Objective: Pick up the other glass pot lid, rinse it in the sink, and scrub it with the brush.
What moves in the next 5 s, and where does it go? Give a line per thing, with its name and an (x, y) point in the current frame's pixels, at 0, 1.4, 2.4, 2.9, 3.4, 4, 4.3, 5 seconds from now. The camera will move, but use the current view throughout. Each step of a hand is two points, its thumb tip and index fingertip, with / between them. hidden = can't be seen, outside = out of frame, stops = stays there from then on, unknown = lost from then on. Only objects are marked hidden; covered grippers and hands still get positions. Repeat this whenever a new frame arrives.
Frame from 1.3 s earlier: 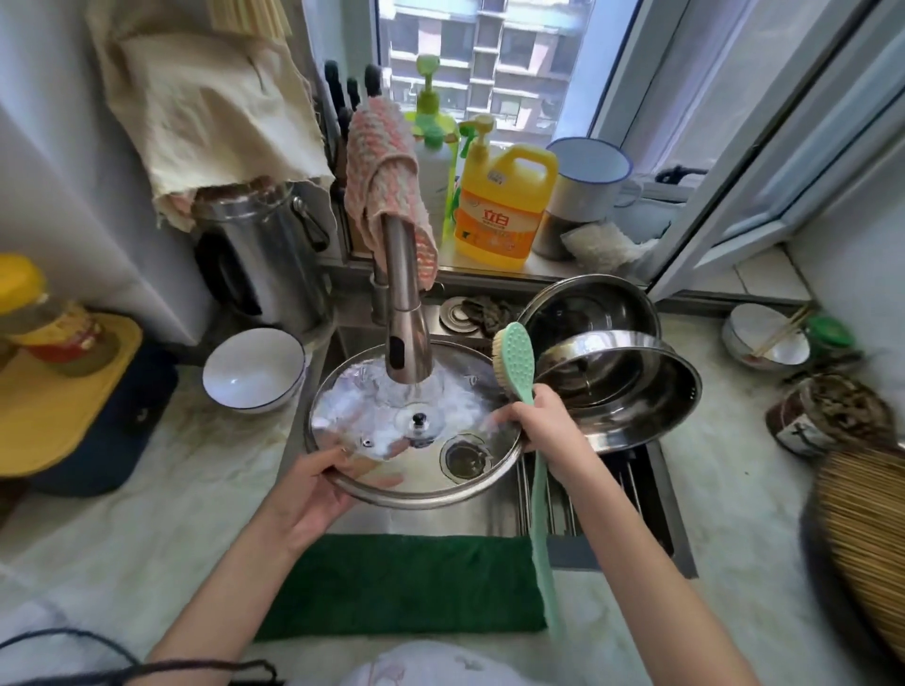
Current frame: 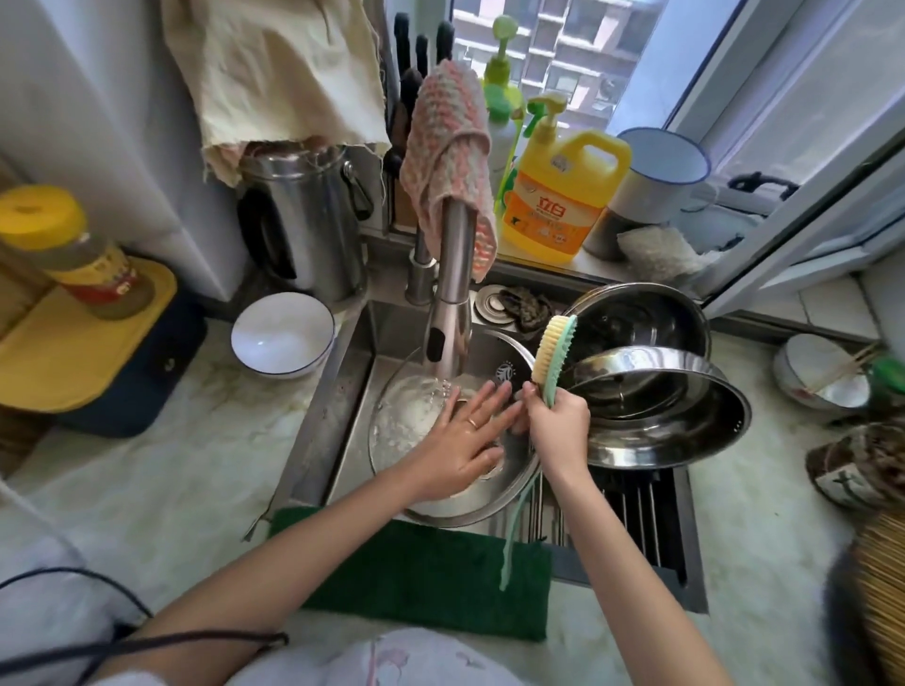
glass pot lid with black knob: (455, 424) (428, 439) (415, 436) (444, 403) (450, 420) (387, 441) (390, 451) (396, 446)
green long-handled scrub brush: (539, 410) (525, 422) (515, 427) (591, 479) (530, 333) (493, 329) (515, 432) (494, 516)
steel faucet lever: hidden hidden hidden hidden hidden (446, 269) (453, 271) (469, 276)
left hand: (504, 444)/(519, 397) (407, 409)/(399, 409) (368, 433)/(388, 406) (409, 392)/(409, 381) (425, 405)/(422, 401) (367, 420)/(376, 415) (367, 440)/(372, 419) (381, 438)/(379, 419)
right hand: (527, 386)/(521, 404) (503, 398)/(506, 365) (500, 412)/(502, 394) (541, 465)/(543, 432) (501, 283)/(498, 290) (467, 299)/(463, 299) (495, 435)/(497, 447) (453, 512)/(457, 459)

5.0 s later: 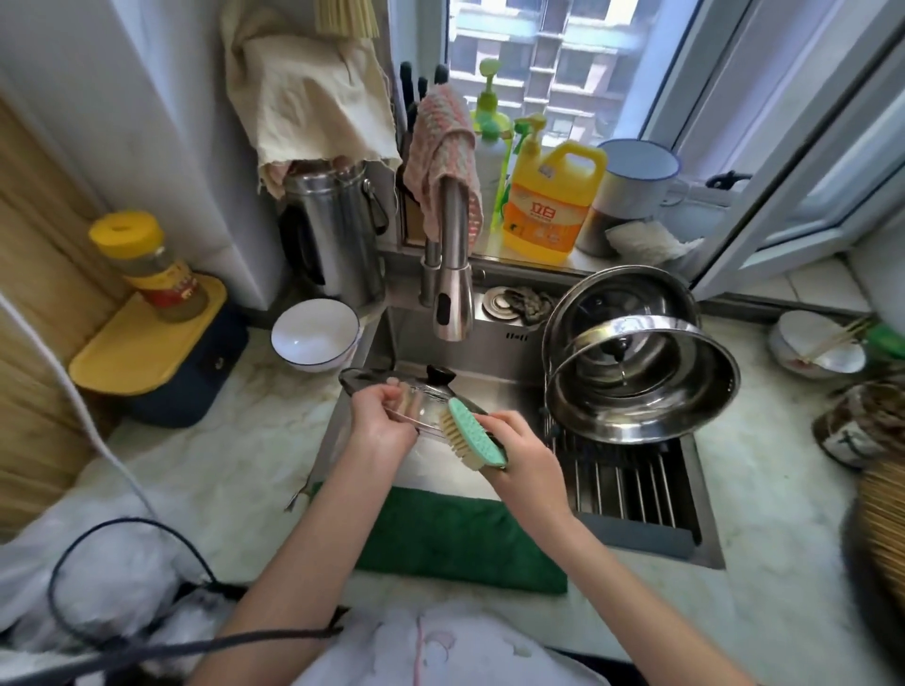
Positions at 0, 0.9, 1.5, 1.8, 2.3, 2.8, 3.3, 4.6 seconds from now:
glass pot lid with black knob: (417, 402) (624, 411) (643, 409) (634, 411) (629, 404) (623, 406) (621, 433) (630, 422)
green long-handled scrub brush: (506, 460) (710, 393) (730, 400) (713, 403) (701, 387) (695, 392) (692, 459) (704, 389)
left hand: (404, 395)/(402, 378) (532, 377)/(527, 392) (581, 393)/(599, 369) (575, 393)/(589, 375) (569, 403)/(544, 359) (548, 414)/(550, 420) (546, 441)/(542, 449) (506, 419)/(509, 420)
right hand: (470, 458)/(470, 413) (667, 388)/(666, 356) (695, 396)/(688, 362) (686, 397)/(672, 366) (677, 365)/(664, 347) (679, 374)/(662, 342) (665, 454)/(669, 428) (695, 367)/(689, 366)

